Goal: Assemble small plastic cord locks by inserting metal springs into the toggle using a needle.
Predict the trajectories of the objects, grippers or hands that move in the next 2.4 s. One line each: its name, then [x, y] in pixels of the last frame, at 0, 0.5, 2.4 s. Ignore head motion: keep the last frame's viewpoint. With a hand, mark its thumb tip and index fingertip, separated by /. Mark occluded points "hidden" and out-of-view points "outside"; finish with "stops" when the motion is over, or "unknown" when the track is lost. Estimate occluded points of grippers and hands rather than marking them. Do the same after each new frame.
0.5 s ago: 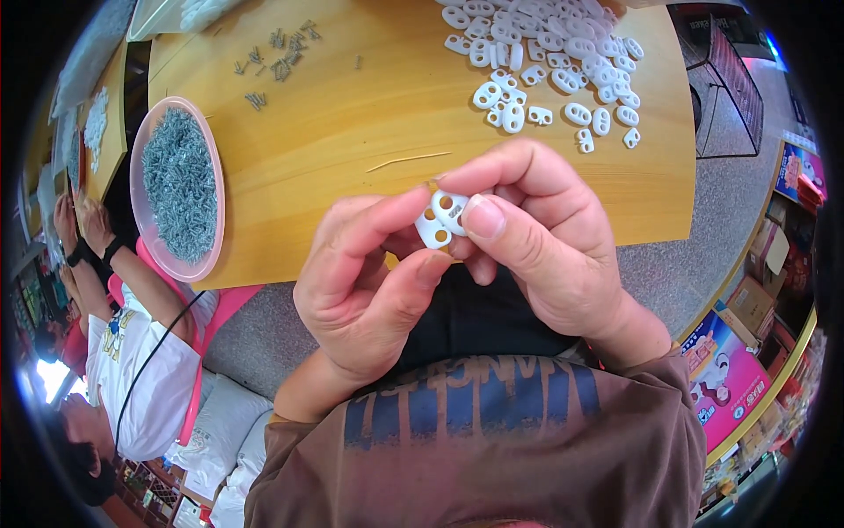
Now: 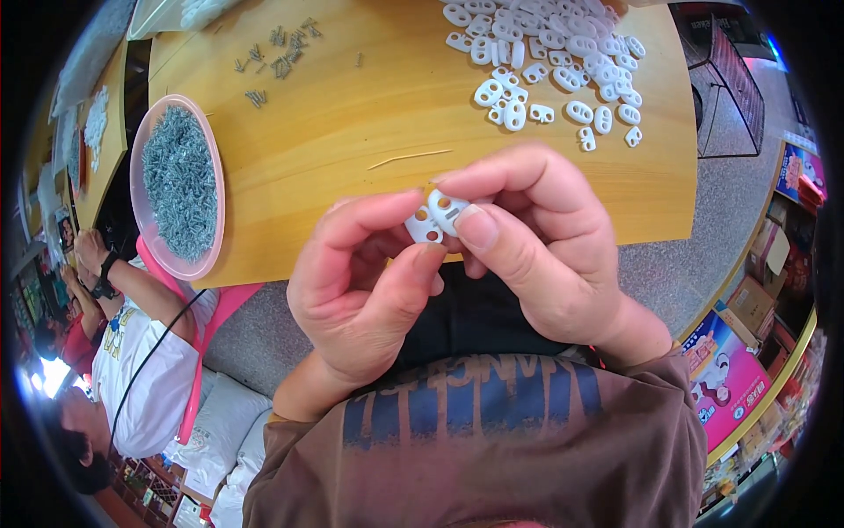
white oval cord lock housing: [448, 213] [467, 191] [458, 211]
left hand: [437, 260]/[404, 197] [418, 251]/[388, 190] [415, 243]/[417, 234]
right hand: [485, 225]/[451, 183] [492, 205]/[470, 156] [486, 202]/[450, 178]

